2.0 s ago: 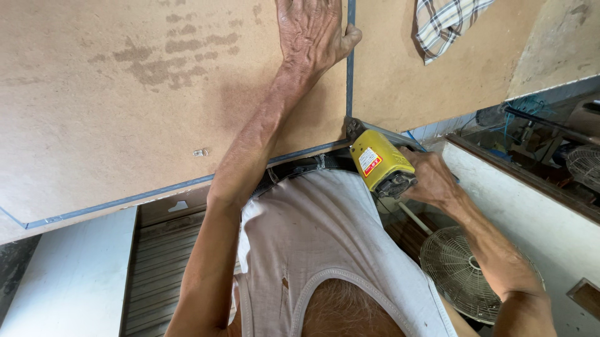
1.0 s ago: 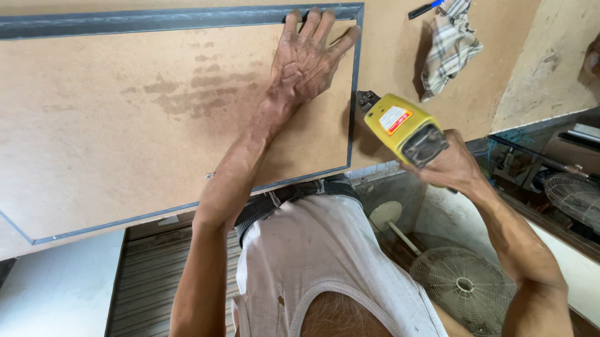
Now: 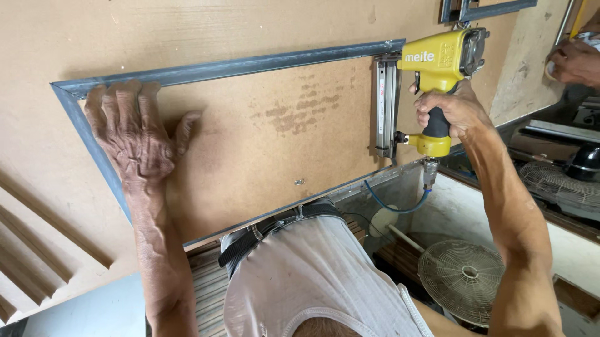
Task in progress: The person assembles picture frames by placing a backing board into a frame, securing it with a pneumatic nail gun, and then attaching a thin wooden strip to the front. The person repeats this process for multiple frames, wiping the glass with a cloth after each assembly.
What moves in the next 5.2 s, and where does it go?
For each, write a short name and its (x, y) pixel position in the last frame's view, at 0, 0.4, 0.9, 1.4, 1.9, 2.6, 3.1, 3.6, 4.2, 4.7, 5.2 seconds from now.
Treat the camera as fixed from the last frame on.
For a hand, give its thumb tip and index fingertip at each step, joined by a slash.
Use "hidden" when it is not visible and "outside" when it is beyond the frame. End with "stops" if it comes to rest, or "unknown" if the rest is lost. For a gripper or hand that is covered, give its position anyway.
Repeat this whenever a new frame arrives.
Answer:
yellow pneumatic nail gun: (433, 84) (408, 95) (379, 86) (361, 91) (264, 78) (222, 92) (172, 99) (209, 170) (212, 176) (336, 167) (391, 132)
gray picture frame with stained backing: (248, 140) (250, 144) (239, 141) (250, 140) (241, 139) (192, 155) (193, 157) (183, 147) (184, 152) (229, 136) (242, 96)
left hand: (187, 120)/(150, 95) (197, 117)/(154, 91) (222, 125)/(161, 88) (218, 121)/(160, 77) (212, 113)/(157, 65) (170, 139)/(108, 112) (166, 152)/(130, 135) (176, 199)/(148, 190) (171, 202)/(145, 197) (177, 215)/(104, 201) (210, 112)/(138, 69)
right hand: (420, 106)/(416, 88) (396, 122)/(392, 104) (368, 117)/(362, 98) (354, 126)/(346, 102) (275, 121)/(260, 94) (245, 139)/(227, 113) (206, 142)/(187, 117) (234, 195)/(216, 179) (238, 199)/(220, 184) (332, 184)/(324, 169) (382, 144)/(370, 134)

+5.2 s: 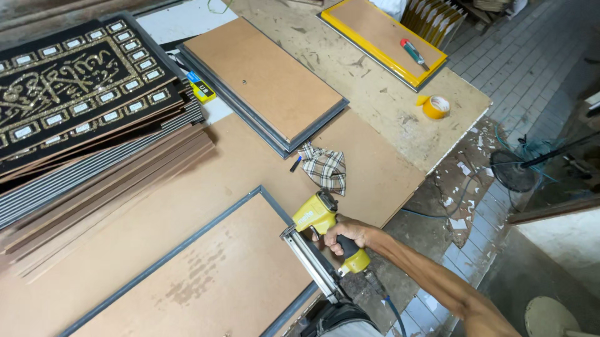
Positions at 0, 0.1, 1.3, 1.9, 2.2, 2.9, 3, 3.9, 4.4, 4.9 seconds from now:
yellow pneumatic nail gun: (323, 229) (324, 236) outside outside outside (324, 289) (324, 288) (306, 217) stops
gray picture frame with stained backing: (202, 281) (181, 297) outside (207, 324) (207, 327) (208, 335) outside (198, 300) (290, 259) (310, 117)
left hand: (180, 307)/(118, 307) (177, 328)/(110, 328) outside outside/(246, 321) outside/(243, 323) (300, 301)/(296, 276) (299, 302)/(295, 278) outside (163, 288)/(152, 293) (299, 174)/(289, 155)
right hand: (330, 242)/(318, 241) (331, 248)/(320, 245) outside outside/(305, 333) outside/(305, 336) (368, 301)/(357, 288) (366, 302)/(356, 288) (312, 225)/(315, 208) (407, 256)/(409, 255) (363, 164)/(365, 165)

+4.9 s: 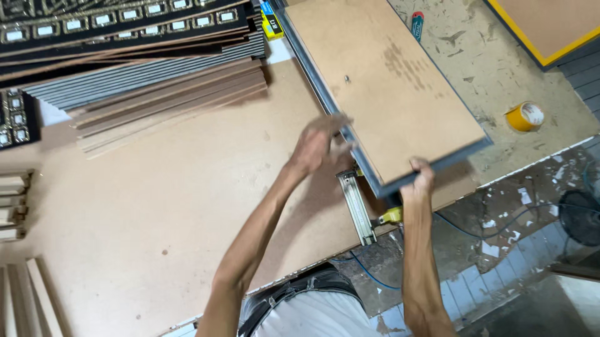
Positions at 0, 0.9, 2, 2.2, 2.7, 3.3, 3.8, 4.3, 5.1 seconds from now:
yellow pneumatic nail gun: (370, 211) (370, 211) (370, 211) (370, 211) (370, 211) (370, 211) (345, 180) (338, 199) (272, 219)
gray picture frame with stained backing: (380, 84) (318, 59) stops
gray picture frame with glass and white liner: hidden outside outside outside (198, 223) (204, 214) stops
thin wooden strip: (45, 298) (45, 298) (45, 298) (45, 298) (45, 298) (43, 284) (61, 271) (85, 254) (103, 254)
left hand: (345, 143)/(342, 120) outside outside outside (106, 311)/(88, 286) (58, 315)/(50, 315) (74, 305)/(81, 304) (105, 278)/(100, 273) (113, 258)/(98, 252)
right hand: (419, 155)/(421, 157) (311, 118)/(310, 116) outside outside (297, 226)/(294, 210) (369, 179)/(366, 178) (410, 180)/(396, 175) (407, 161)/(405, 164) (362, 164)/(363, 171)

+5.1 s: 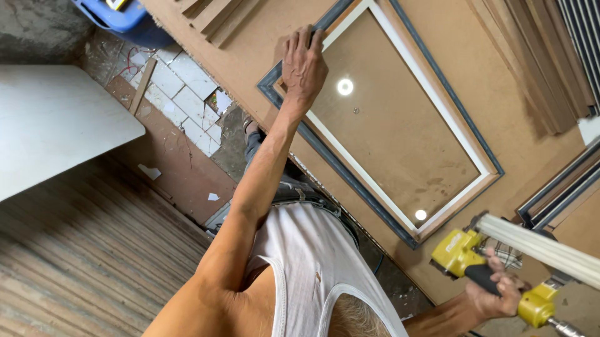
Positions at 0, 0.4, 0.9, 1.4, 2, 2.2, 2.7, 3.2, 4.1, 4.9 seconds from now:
yellow pneumatic nail gun: (483, 262) (447, 111) (407, 52) (408, 50) (372, 88) (362, 87) (364, 91) (455, 234) (460, 277) (460, 277)
gray picture frame with glass and white liner: (384, 112) (384, 112) (384, 112) (384, 112) (384, 112) (384, 112) (384, 112) (384, 112) (366, 102) (371, 117)
plaid cloth: (506, 253) (506, 253) (506, 253) (506, 253) (506, 253) (506, 253) (506, 253) (506, 253) (506, 253) (430, 182)
thin wooden strip: (323, 39) (332, 32) (328, 40) (327, 41) (320, 44) (317, 45) (321, 47) (338, 34) stops
left hand: (314, 46)/(318, 28) (318, 52)/(319, 41) (320, 62)/(321, 45) (318, 62)/(321, 47) (303, 80)/(300, 62) (301, 82)/(295, 70) (298, 82)/(296, 72) (292, 71)/(292, 48) (287, 36)/(289, 20) (336, 25)/outside
right hand: (505, 281)/(499, 284) (445, 135)/(456, 125) (405, 77)/(413, 78) (408, 75)/(417, 72) (376, 109)/(385, 110) (365, 112)/(372, 112) (368, 114)/(377, 111) (461, 247)/(474, 245) (491, 275)/(516, 288) (400, 179)/(418, 179)

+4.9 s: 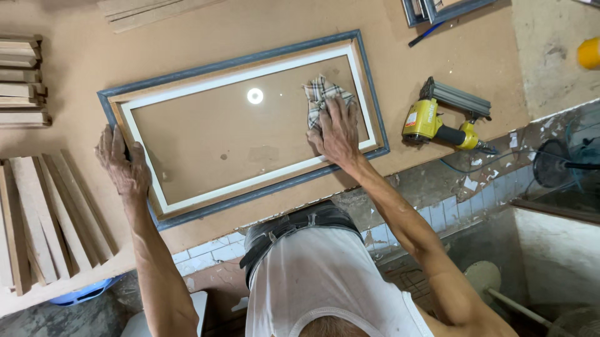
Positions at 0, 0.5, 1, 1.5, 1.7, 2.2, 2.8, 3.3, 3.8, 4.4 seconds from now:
gray picture frame with glass and white liner: (246, 126) (256, 135) (262, 119) (257, 115) (255, 113) (258, 114) (260, 113) (268, 113) (256, 125) (254, 131)
plaid cloth: (326, 101) (339, 85) (193, 115) (207, 175) (228, 169) (257, 125) (254, 104) (192, 150) (350, 112) (351, 124)
left hand: (138, 139)/(115, 120) (141, 152)/(124, 131) (144, 141)/(130, 127) unknown
right hand: (310, 128)/(319, 110) (315, 108)/(319, 70) (196, 159)/(176, 120) (221, 200)/(207, 196) (254, 189)/(246, 184) (249, 149)/(241, 140) (222, 137)/(215, 97) (165, 189)/(153, 150) (311, 118)/(336, 91) (328, 128)/(354, 99)

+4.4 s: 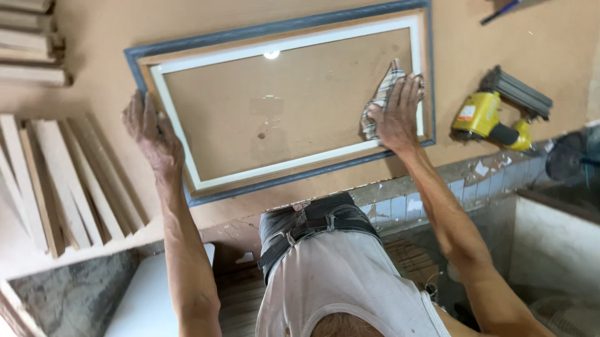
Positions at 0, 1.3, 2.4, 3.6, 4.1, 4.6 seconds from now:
yellow pneumatic nail gun: (497, 117) (497, 117) (498, 91) stops
plaid cloth: (389, 101) outside outside stops
left hand: (161, 113)/(150, 94) (156, 93)/(145, 75) (81, 169)/(46, 161) outside outside outside
right hand: (369, 106)/(403, 76) outside (523, 77)/(515, 77) outside unknown

